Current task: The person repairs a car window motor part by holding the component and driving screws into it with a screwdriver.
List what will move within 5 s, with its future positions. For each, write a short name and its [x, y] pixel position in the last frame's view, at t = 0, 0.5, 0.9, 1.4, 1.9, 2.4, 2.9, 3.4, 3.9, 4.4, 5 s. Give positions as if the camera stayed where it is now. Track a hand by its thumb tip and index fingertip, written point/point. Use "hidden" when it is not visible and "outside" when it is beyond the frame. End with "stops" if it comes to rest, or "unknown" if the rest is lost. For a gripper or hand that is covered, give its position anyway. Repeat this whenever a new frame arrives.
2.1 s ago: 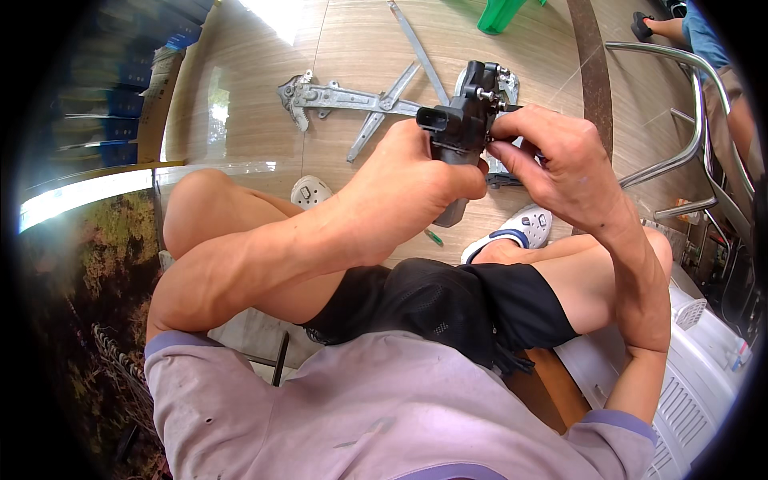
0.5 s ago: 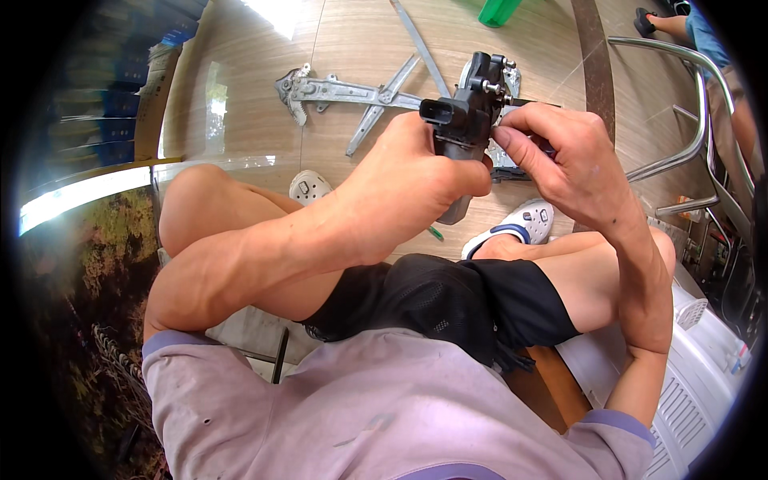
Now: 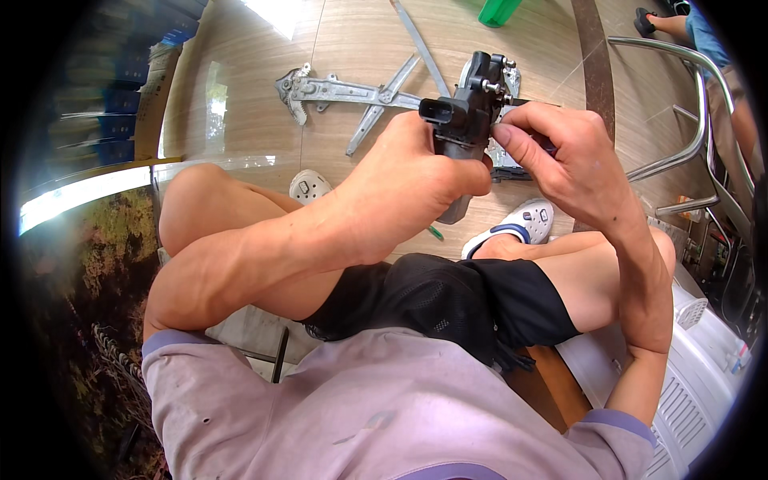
black car window motor: [464, 121] [464, 121] [463, 120] [462, 122] [461, 122] [462, 122] [463, 123] [463, 123] [466, 123] [472, 122] [483, 127]
purple-handled screwdriver: [544, 143] [545, 142] [548, 143] [549, 149] [547, 148] [547, 148] [549, 149] [548, 150] [549, 150] [596, 125] [588, 118]
small silver screw: [497, 121] [497, 120] [495, 128] [492, 134] [493, 134] [492, 134] [495, 136] [494, 136] [495, 136] [496, 144] [504, 158]
small silver screw: [509, 64] [509, 62] [508, 60] [507, 64] [508, 64] [509, 64] [510, 65] [510, 64] [512, 66] [520, 73] [532, 86]
small silver screw: [490, 85] [489, 84] [487, 83] [487, 86] [488, 86] [488, 87] [490, 87] [489, 88] [492, 88] [501, 104] [510, 121]
left hand: [489, 181]/[490, 165] [488, 181]/[488, 163] [486, 180]/[488, 160] [484, 183]/[484, 157] [484, 185]/[485, 157] [484, 185]/[487, 157] [485, 185]/[487, 161] [486, 183]/[487, 162] [485, 186]/[487, 165] [488, 193]/[485, 168] [488, 206]/[488, 180]
right hand: [509, 140]/[510, 126] [510, 142]/[507, 125] [506, 141]/[505, 122] [508, 143]/[508, 128] [504, 145]/[508, 132] [507, 144]/[506, 128] [509, 143]/[509, 129] [506, 145]/[504, 124] [508, 145]/[509, 130] [542, 111]/[545, 100] [540, 97]/[544, 94]

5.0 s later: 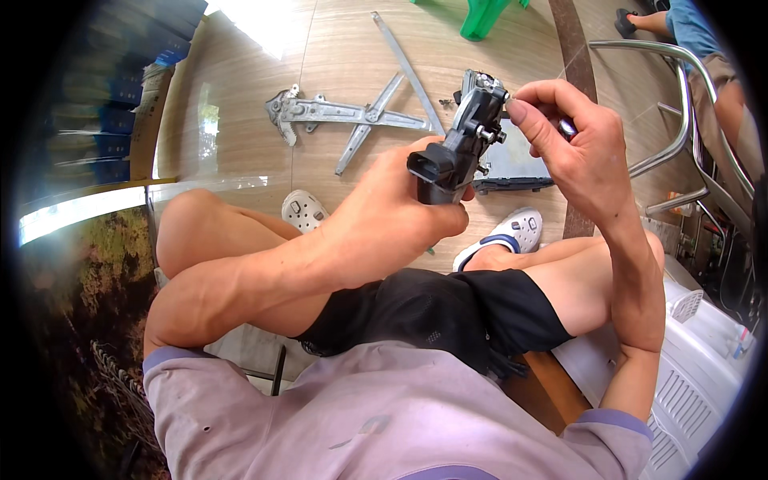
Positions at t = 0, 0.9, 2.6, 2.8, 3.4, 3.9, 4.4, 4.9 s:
purple-handled screwdriver: [564, 125] [575, 133] [571, 134] [571, 133] [580, 134] [549, 177] stops
left hand: [469, 217]/[469, 192] [458, 219]/[468, 169] unknown
right hand: [515, 108]/[520, 105] [519, 111]/[518, 104] [517, 111]/[522, 113] [517, 109]/[522, 111] [518, 110]/[528, 98] [488, 160]/[498, 136] stops

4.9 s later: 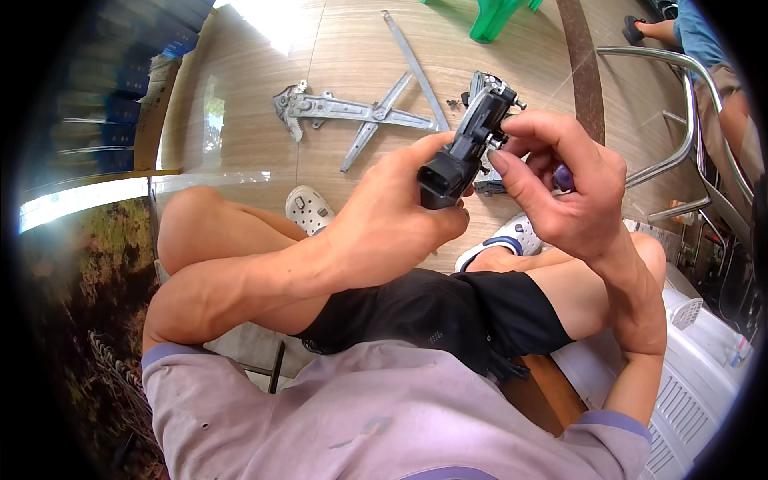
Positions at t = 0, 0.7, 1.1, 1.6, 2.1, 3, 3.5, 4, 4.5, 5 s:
black car window motor: [468, 140] [469, 142] [469, 143] [469, 146] [474, 152] [494, 116] outside [327, 326] [362, 377] [337, 375]
purple-handled screwdriver: [562, 175] [559, 177] [558, 178] [553, 179] [551, 176] [560, 126] [574, 50] outside [505, 129] [402, 341]
small silver screw: [485, 169] [484, 171] [483, 172] hidden hidden hidden hidden hidden hidden [352, 384]
small silver screw: [520, 104] [521, 107] [520, 109] [520, 111] [520, 115] hidden hidden hidden hidden [331, 366]
small silver screw: [494, 142] [495, 144] [493, 146] [492, 147] [493, 148] hidden hidden hidden hidden [327, 368]
left hand: [469, 213]/[471, 174] [467, 215]/[472, 176] [467, 214]/[470, 174] [465, 215]/[472, 175] [464, 218]/[467, 180] [483, 184]/[489, 180] [545, 52]/[527, 72] [383, 367]/[376, 331] [375, 398]/[376, 376] [355, 395]/[361, 387]
right hand: [499, 157]/[512, 137] [498, 158]/[509, 139] [499, 157]/[506, 138] [494, 158]/[507, 139] [497, 161]/[505, 146] [523, 115]/[522, 110] outside outside outside [365, 411]/[362, 394]

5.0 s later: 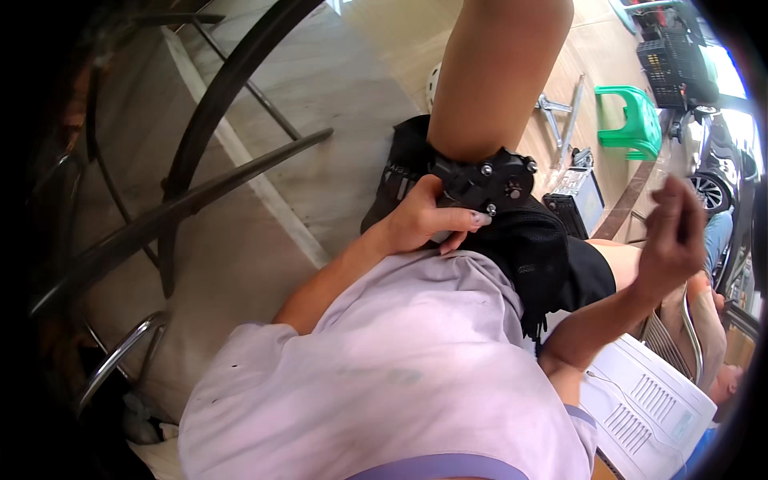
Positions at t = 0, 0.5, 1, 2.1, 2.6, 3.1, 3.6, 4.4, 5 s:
black car window motor: [487, 186] [491, 182] [479, 178] [473, 177] stops
purple-handled screwdriver: [630, 185] [542, 226] [517, 220] [509, 229] stops
small silver screw: [532, 166] [551, 153] [532, 151] [525, 156] stops
small silver screw: [486, 170] [509, 191] [492, 177] [480, 182] stops
left hand: [481, 223]/[481, 223] [490, 228]/[492, 169] [484, 222]/[483, 164] [477, 210]/[478, 153] stops
right hand: [664, 182]/[665, 174] [519, 200]/[534, 187] [490, 187]/[502, 176] [482, 189]/[493, 179] stops

